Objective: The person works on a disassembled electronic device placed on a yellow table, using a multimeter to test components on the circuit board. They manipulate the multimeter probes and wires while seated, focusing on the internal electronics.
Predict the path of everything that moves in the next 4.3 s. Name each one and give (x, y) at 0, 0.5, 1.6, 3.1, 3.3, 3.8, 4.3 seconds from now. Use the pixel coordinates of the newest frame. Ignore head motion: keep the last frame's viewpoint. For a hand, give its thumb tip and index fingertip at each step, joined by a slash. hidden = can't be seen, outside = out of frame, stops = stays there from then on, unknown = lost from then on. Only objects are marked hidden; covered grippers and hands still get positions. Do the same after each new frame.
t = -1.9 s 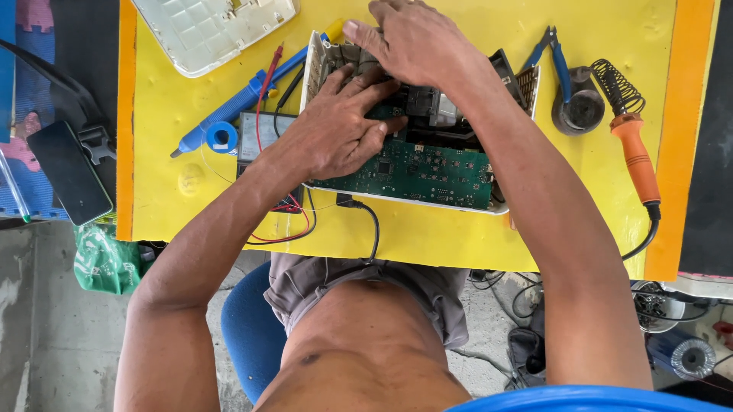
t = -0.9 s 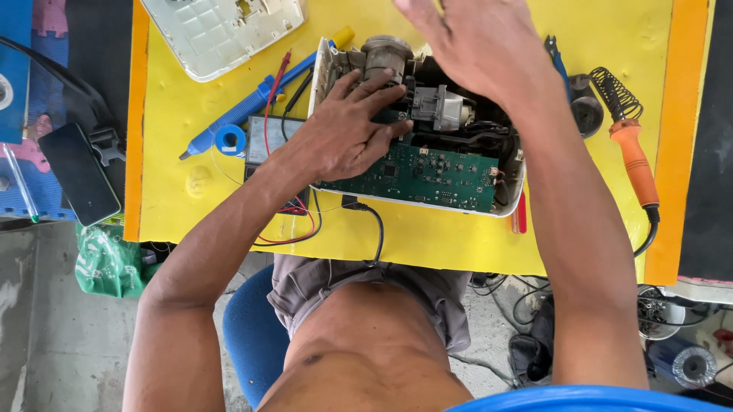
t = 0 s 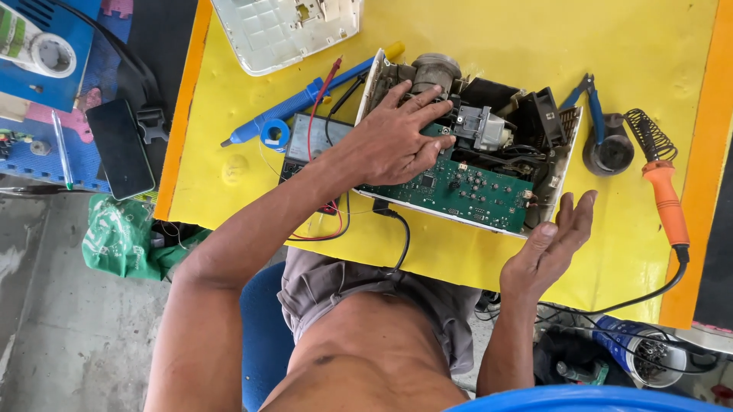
right hand: (554, 226)/(591, 199) (542, 239)/(573, 209) (563, 217)/(577, 198) (531, 154)/(535, 145) stops

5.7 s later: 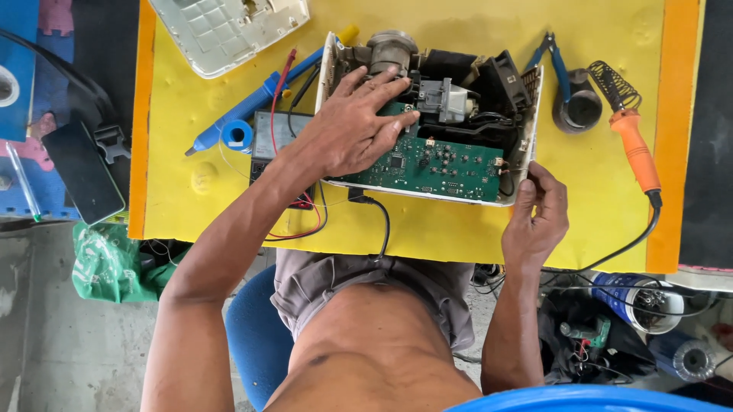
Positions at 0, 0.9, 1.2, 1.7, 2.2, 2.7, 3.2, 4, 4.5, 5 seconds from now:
left hand: (400, 125)/(416, 115) (398, 318)/(395, 323) (357, 309)/(341, 319) (345, 310)/(339, 322) (327, 328)/(321, 336) (315, 329)/(315, 335) (308, 331)/(305, 338) (304, 334)/(317, 332) (300, 338)/(311, 336) (295, 342)/(296, 344)
right hand: (530, 182)/(534, 167) (505, 289)/(499, 286) (674, 320)/(638, 315) (703, 292)/(699, 288) (693, 311)/(681, 306) (522, 306)/(518, 302) (476, 280)/(473, 286) (504, 241)/(492, 238) (548, 181)/(538, 185) (550, 215)/(544, 213)

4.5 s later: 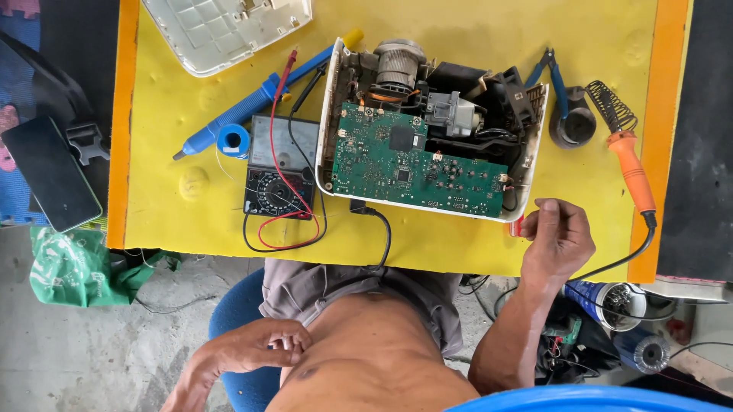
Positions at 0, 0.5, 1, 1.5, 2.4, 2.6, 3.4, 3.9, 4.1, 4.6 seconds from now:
red multimeter probe: (286, 72) (286, 72) (286, 72) (280, 77) (406, 242) (458, 257) (487, 260) (433, 259) (404, 287) (312, 204)
black multimeter probe: (307, 89) (307, 89) (307, 89) (294, 90) (418, 237) (470, 252) (498, 253) (440, 255) (400, 264) (430, 209)
thin solder wire strand: (221, 167) (221, 167) (221, 167) (221, 167) (221, 167) (293, 213) (158, 177) (177, 188) stops
left hand: (301, 357)/(310, 353) (296, 362)/(295, 363) (296, 143)/(280, 122) (265, 106)/(267, 92) (380, 305)/(388, 284) (262, 232)/(264, 222) (138, 142)/(154, 155) (313, 231)/(298, 209) (389, 275)/(393, 254) (317, 198)/(314, 179)
right hand: (551, 201)/(539, 204) (554, 236)/(545, 231) (510, 239)/(506, 234) (608, 227)/(607, 204) (394, 245)/(395, 233) (448, 265)/(447, 253) (484, 269)/(482, 258) (421, 276)/(427, 256) (377, 290)/(381, 268) (412, 206)/(424, 198)

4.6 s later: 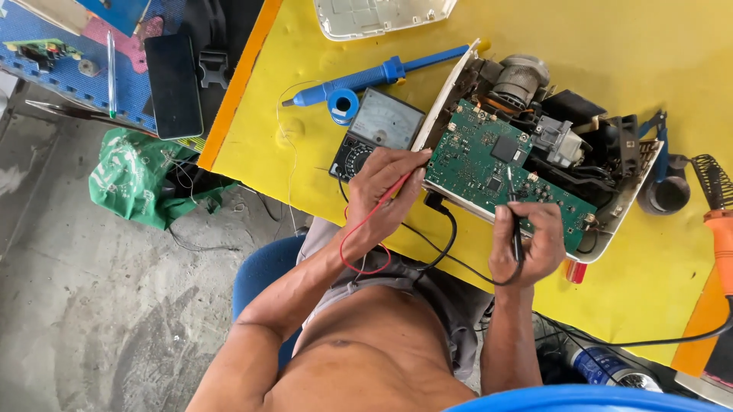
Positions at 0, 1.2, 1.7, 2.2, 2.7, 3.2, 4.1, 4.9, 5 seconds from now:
red multimeter probe: (404, 180) (424, 167) stops
black multimeter probe: (515, 220) (478, 195) stops
left hand: (422, 172)/(429, 153) (442, 167)/(445, 150) stops
right hand: (504, 209)/(517, 206) (469, 180)/(470, 175) (466, 181)/(468, 175) (467, 180)/(469, 175) stops

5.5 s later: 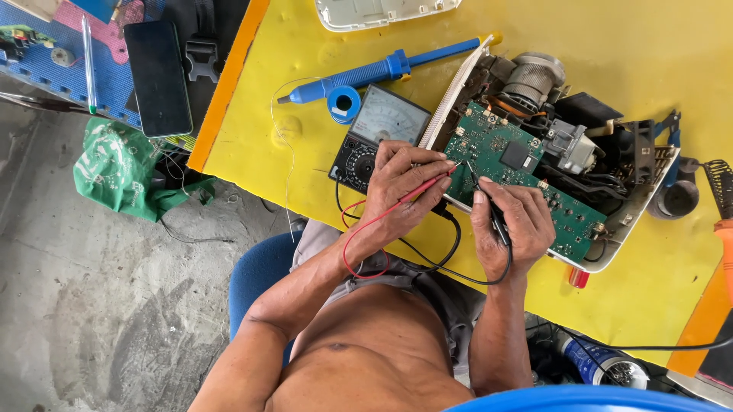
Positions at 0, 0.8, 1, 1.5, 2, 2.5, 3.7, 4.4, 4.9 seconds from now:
red multimeter probe: (433, 180) (444, 168) (444, 167) (443, 167) (443, 168) (435, 167) (436, 166) (434, 151) (434, 147)
black multimeter probe: (490, 207) (493, 201) (494, 200) (492, 200) (497, 201) (502, 197) (501, 193) stops
left hand: (450, 179)/(455, 161) (467, 159)/(472, 152) (468, 161)/(473, 152) (467, 160)/(472, 154) (466, 162)/(470, 156) (459, 160)/(465, 150) (458, 159)/(463, 147) (460, 148)/(462, 141) (462, 144)/(465, 139)
right hand: (479, 189)/(480, 182) (482, 185)/(490, 187) (483, 184)/(490, 186) (482, 184)/(488, 189) (488, 179)/(492, 182) (491, 176)/(497, 177) (491, 170)/(493, 170) stops

